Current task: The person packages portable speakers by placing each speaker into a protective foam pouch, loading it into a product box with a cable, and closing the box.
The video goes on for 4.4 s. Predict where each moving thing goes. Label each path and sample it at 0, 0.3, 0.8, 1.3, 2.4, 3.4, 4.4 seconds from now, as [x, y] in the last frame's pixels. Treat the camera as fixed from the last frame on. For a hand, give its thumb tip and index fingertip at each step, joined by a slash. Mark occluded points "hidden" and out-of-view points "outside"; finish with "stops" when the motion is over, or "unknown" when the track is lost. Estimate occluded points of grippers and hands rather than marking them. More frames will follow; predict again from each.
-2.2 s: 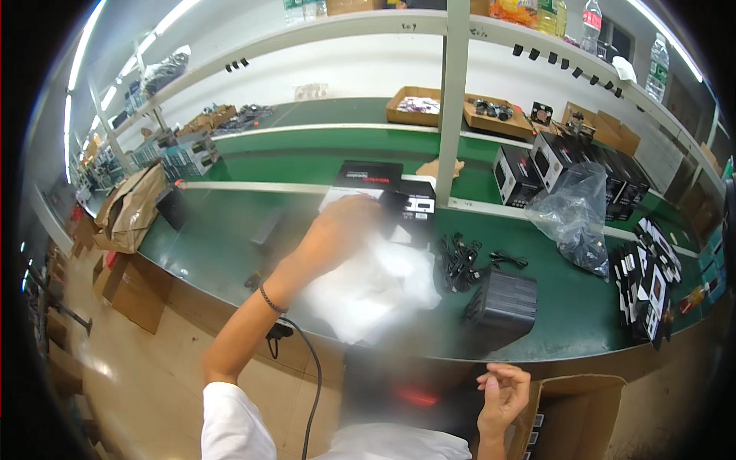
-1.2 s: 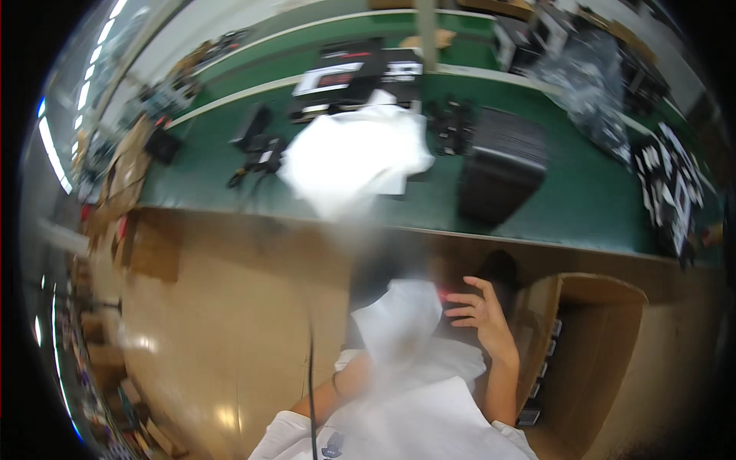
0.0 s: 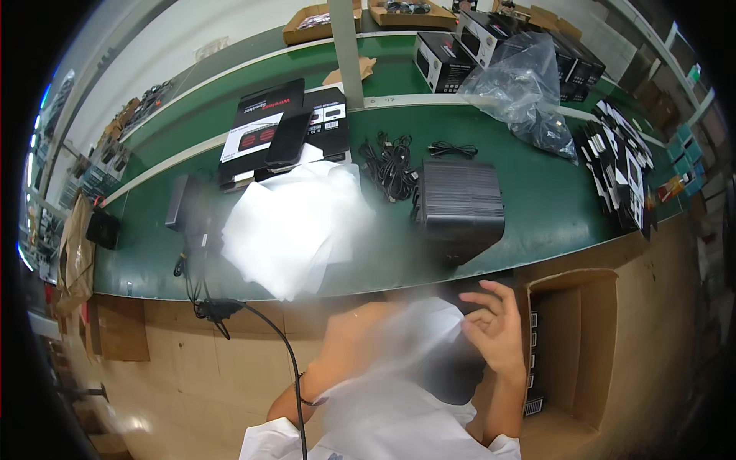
white foam pouch: [412, 345] [457, 351] [509, 355] [484, 333] [518, 286] [495, 206] [560, 194]
left hand: [394, 324]/[395, 309] [430, 315]/[428, 306] [464, 355]/[466, 337] [495, 354]/[481, 335] [486, 219]/[484, 222] [451, 238]/[443, 227] [605, 251]/[547, 164]
right hand: [464, 325]/[483, 283] [522, 315]/[535, 284] [564, 311]/[568, 306] [487, 364]/[512, 338] [584, 211]/[580, 224] [517, 225]/[521, 197] [593, 276]/[603, 185]

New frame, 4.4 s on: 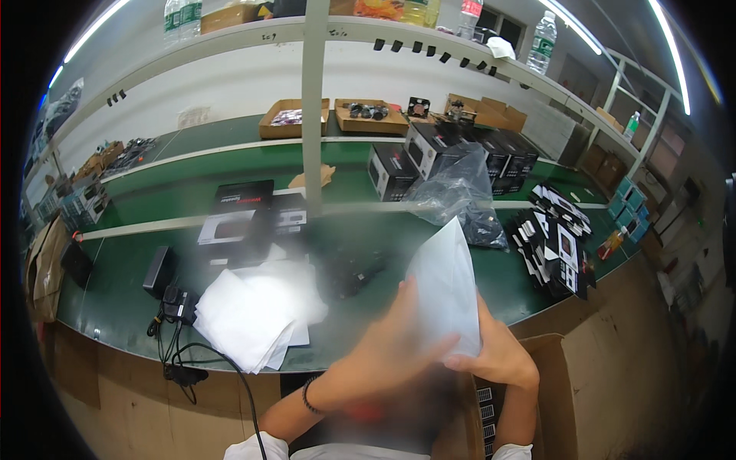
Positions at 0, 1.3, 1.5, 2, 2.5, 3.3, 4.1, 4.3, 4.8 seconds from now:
white foam pouch: [444, 293] [448, 287] [455, 279] [458, 278] [474, 266] [499, 248] stops
wireless speaker product box: [563, 253] [563, 253] [563, 253] [563, 253] [563, 253] [563, 253] [559, 277] [518, 315] [479, 357]
left hand: [453, 340]/[407, 275] [432, 270]/[439, 260] [427, 264]/[434, 260] [434, 249]/[439, 245] [460, 274]/[468, 267] [424, 320]/[425, 308] [464, 334]/[462, 320] [499, 351]/[494, 326] [446, 346]/[415, 322]
right hand: [441, 360]/[469, 284] [486, 307]/[493, 290] [492, 294]/[495, 272] [507, 251]/[505, 247] [505, 222]/[501, 209] [563, 346]/[565, 344] [554, 316]/[556, 304] [481, 380]/[491, 363] [523, 369]/[533, 362]

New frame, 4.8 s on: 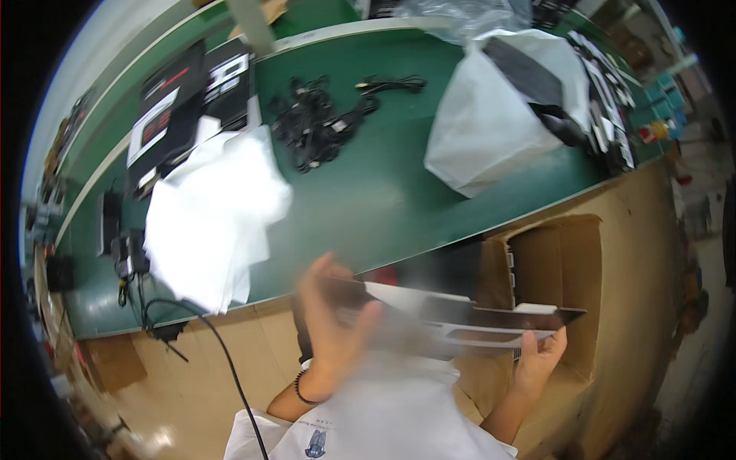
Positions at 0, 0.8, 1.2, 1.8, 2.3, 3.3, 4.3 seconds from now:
wireless speaker product box: [449, 320] [463, 342] [445, 338] [431, 338] [434, 336] [443, 348] [553, 301]
left hand: [386, 305]/[332, 259] [391, 439]/[347, 295] [367, 412]/[315, 307] [366, 349]/[325, 291] [371, 353]/[337, 292] [399, 358]/[400, 324] [371, 379]/[365, 299]
right hand: [522, 333]/[541, 312] [555, 359]/[545, 293] [516, 376]/[531, 305] [507, 338]/[528, 301] [502, 334]/[520, 299] [477, 354]/[500, 323] [587, 346]/[576, 301]

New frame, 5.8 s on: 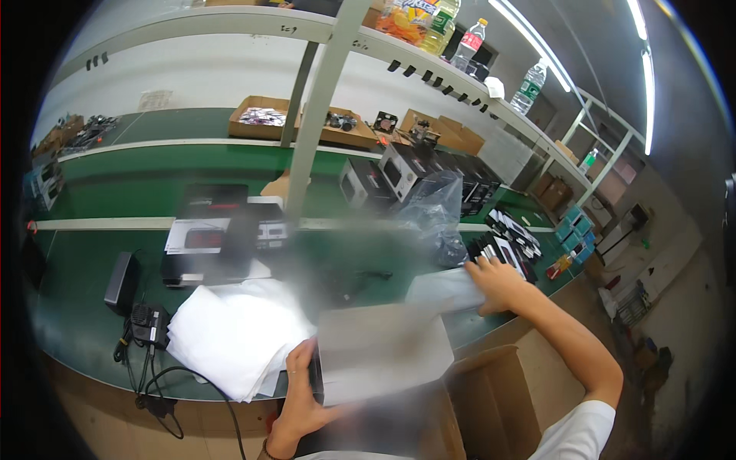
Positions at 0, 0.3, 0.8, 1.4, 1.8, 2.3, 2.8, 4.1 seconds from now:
white foam pouch: [446, 290] [524, 282] [410, 320] [390, 339] [403, 325] stops
wireless speaker product box: [382, 362] [403, 335] [400, 328] [403, 326] [397, 325] [393, 321] [392, 322] [398, 314]
left hand: [357, 407]/[310, 342] [375, 374]/[337, 308] [353, 334]/[349, 298] [361, 337]/[349, 300] [366, 345]/[347, 308] [428, 377]/[411, 347] [402, 356]/[400, 324] [399, 362]/[389, 333]
right hand: [484, 305]/[469, 266] [550, 299]/[548, 254] [461, 349]/[434, 300] [430, 373]/[437, 329] [408, 313]/[412, 286] [308, 290]/[303, 281] [356, 266]/[366, 257] [414, 321]/[408, 311]

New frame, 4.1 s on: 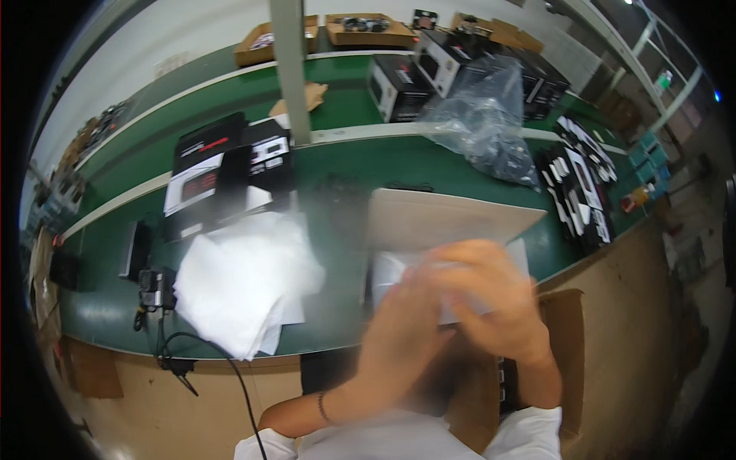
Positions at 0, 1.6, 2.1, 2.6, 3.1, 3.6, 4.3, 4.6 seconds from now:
wireless speaker product box: [443, 270] [470, 291] [457, 290] [417, 180] [421, 54] stops
left hand: [442, 331]/[431, 291] [380, 317]/[422, 296] [380, 320]/[416, 300] [336, 313]/[319, 288] [361, 319]/[356, 298] [373, 324]/[377, 308] [361, 319]/[365, 309] [432, 311]/[447, 269]
right hand: [462, 290]/[453, 276] [466, 323]/[464, 296] [463, 331]/[459, 300] [455, 241]/[487, 182] [415, 73]/[448, 50] [403, 74]/[464, 80] [562, 271]/[585, 252] [544, 341]/[552, 337]

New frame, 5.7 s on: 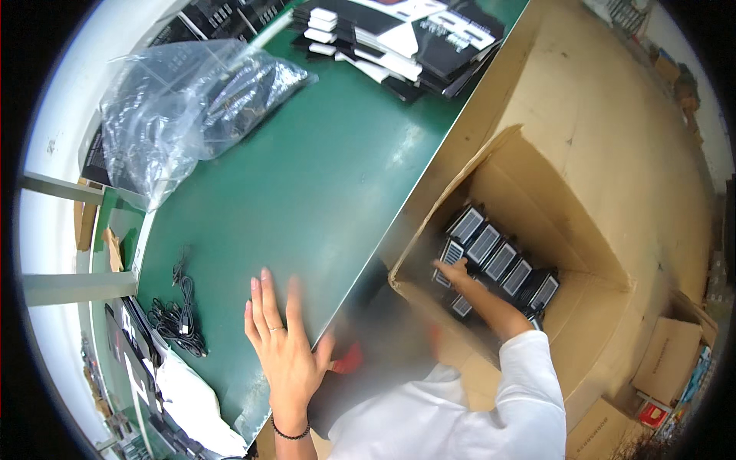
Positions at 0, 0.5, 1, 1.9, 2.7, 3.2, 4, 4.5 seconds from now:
black portable speaker: [450, 260] [474, 262] [208, 333] [222, 335] [198, 362] [195, 371] [199, 365] [201, 369]
left hand: [323, 328]/[291, 278] [330, 360]/[288, 301] [206, 379]/[176, 363] [218, 390]/[190, 380] [236, 386]/[196, 371] [228, 395]/[169, 379] [227, 398]/[192, 370] [225, 397]/[204, 383]
right hand: [434, 262]/[465, 261] [454, 334]/[511, 229] [275, 361]/[216, 280] [289, 360]/[225, 288] [229, 400]/[185, 356] [230, 400]/[185, 359] [231, 398]/[194, 371] [234, 404]/[205, 383]

